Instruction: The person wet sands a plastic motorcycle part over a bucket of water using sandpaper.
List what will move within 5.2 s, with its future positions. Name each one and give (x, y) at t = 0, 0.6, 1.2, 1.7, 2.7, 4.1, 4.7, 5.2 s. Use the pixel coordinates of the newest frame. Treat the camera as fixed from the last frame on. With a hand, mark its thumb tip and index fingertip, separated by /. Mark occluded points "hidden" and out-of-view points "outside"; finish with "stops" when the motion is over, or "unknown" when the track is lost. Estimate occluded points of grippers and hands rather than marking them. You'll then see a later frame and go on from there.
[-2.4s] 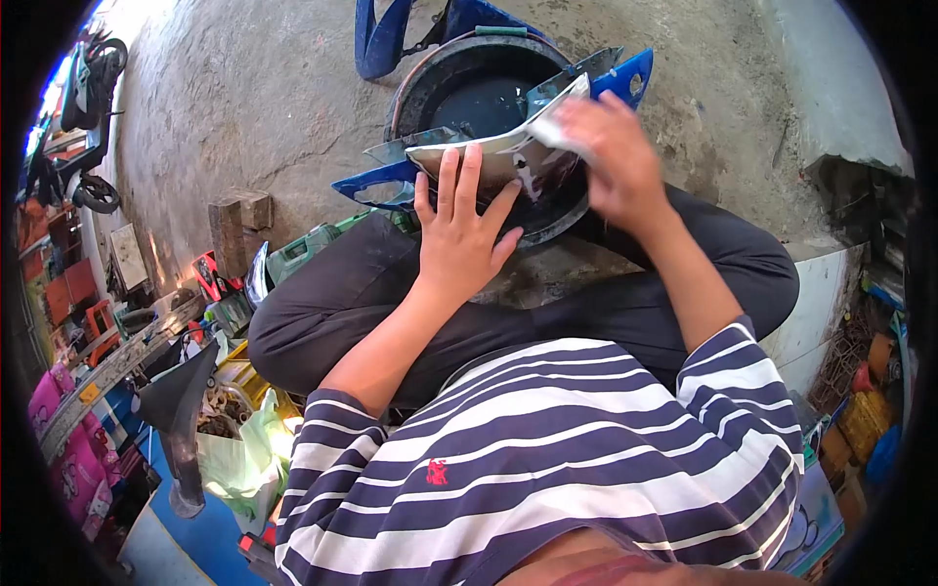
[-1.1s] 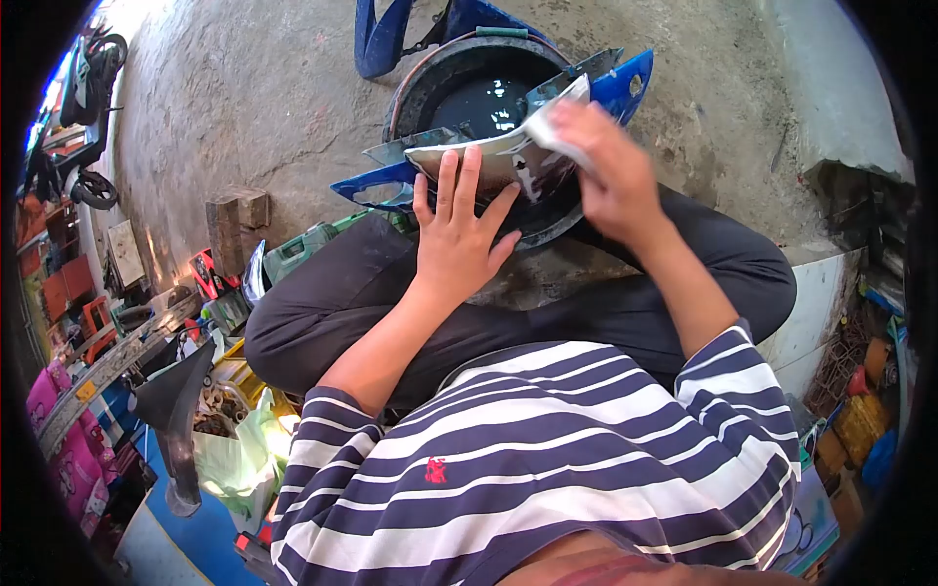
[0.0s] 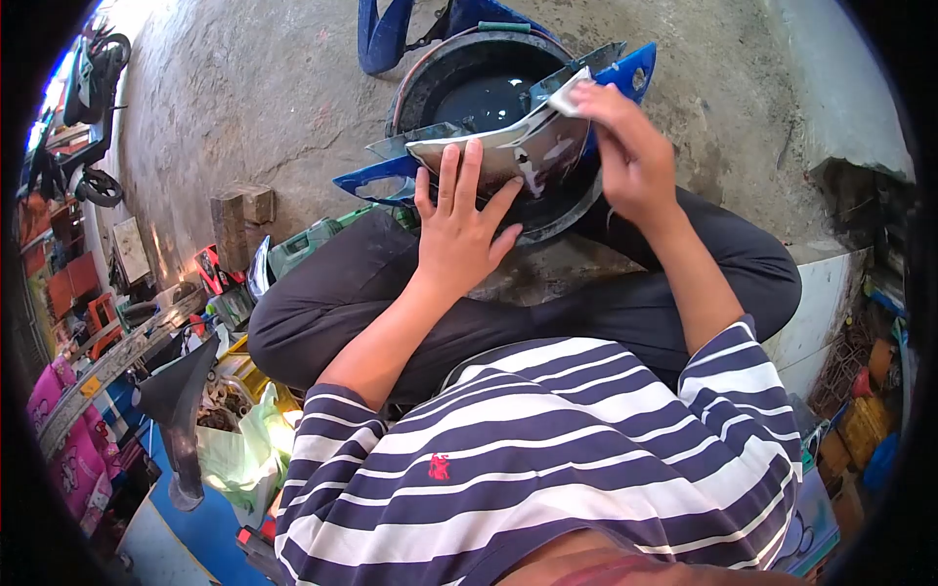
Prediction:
folded white sandpaper: (569, 98) (556, 112) (546, 128) (527, 151) (517, 155) (550, 107) (542, 120) (523, 144)
right hand: (597, 136)/(576, 101) (588, 148)/(568, 114) (581, 156)/(557, 128) (569, 177)/(538, 149) (559, 182)/(530, 158) (580, 137)/(561, 111) (574, 149)/(554, 120) (562, 165)/(535, 144)

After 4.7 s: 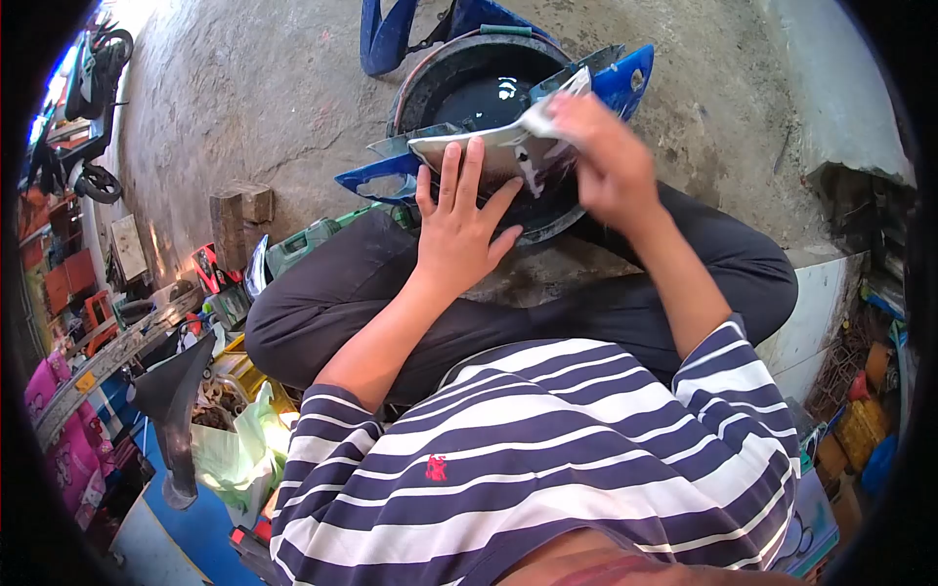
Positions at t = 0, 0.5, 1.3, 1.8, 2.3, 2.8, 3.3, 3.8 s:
folded white sandpaper: (542, 120) (524, 143) (537, 126) (528, 136) (535, 130) (517, 147) (545, 116) (542, 124)
right hand: (573, 150)/(554, 120) (561, 165)/(536, 143) (574, 154)/(550, 125) (564, 162)/(538, 138) (573, 155)/(549, 129) (556, 172)/(530, 149) (577, 145)/(559, 119) (569, 156)/(555, 131)

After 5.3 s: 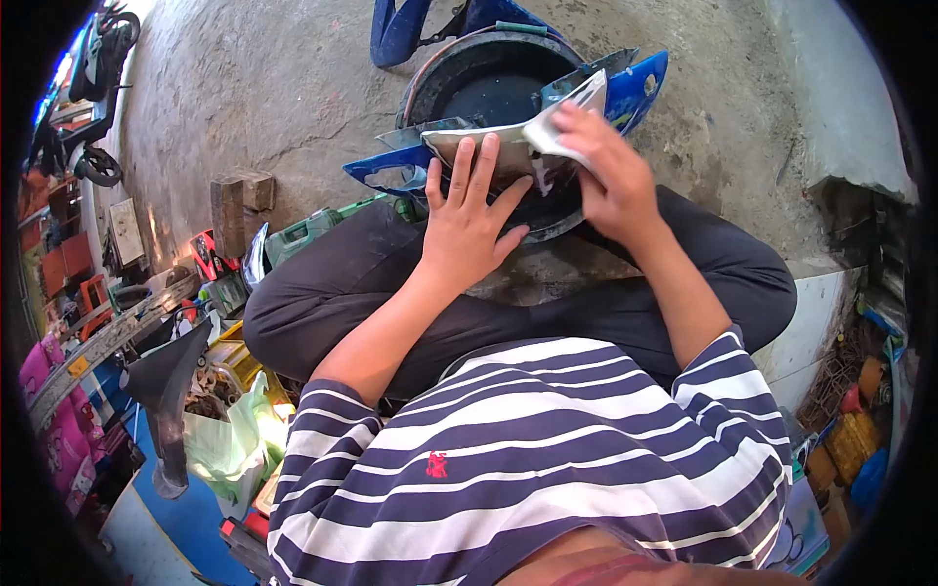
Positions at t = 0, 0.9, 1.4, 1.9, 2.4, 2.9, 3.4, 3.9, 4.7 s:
folded white sandpaper: (545, 136) (579, 109) (542, 136) (580, 105) (546, 133) (557, 119) (577, 98) (545, 134) (592, 99)
right hand: (576, 161)/(562, 138) (597, 143)/(588, 115) (573, 164)/(557, 143) (591, 143)/(584, 117) (578, 157)/(563, 136) (585, 149)/(569, 127) (599, 135)/(591, 108) (575, 161)/(559, 140) (619, 131)/(609, 107)

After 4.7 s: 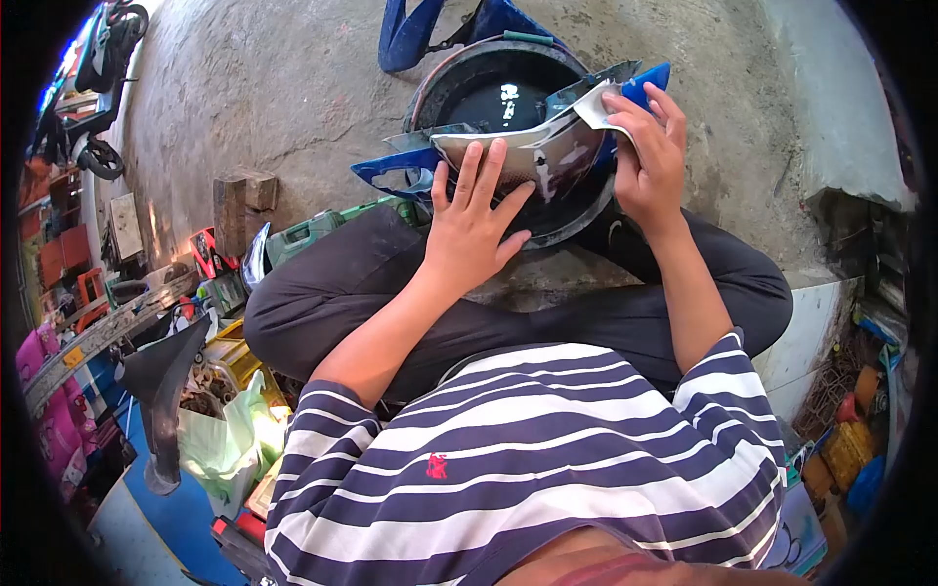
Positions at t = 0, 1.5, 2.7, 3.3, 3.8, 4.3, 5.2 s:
folded white sandpaper: (596, 108) (559, 146) (571, 133) (594, 112) (549, 146) (571, 128) (555, 139)
right hand: (622, 140)/(613, 117) (592, 164)/(584, 152) (594, 158)/(592, 141) (610, 141)/(603, 126) (576, 171)/(570, 156) (596, 151)/(591, 136) (577, 165)/(573, 149)

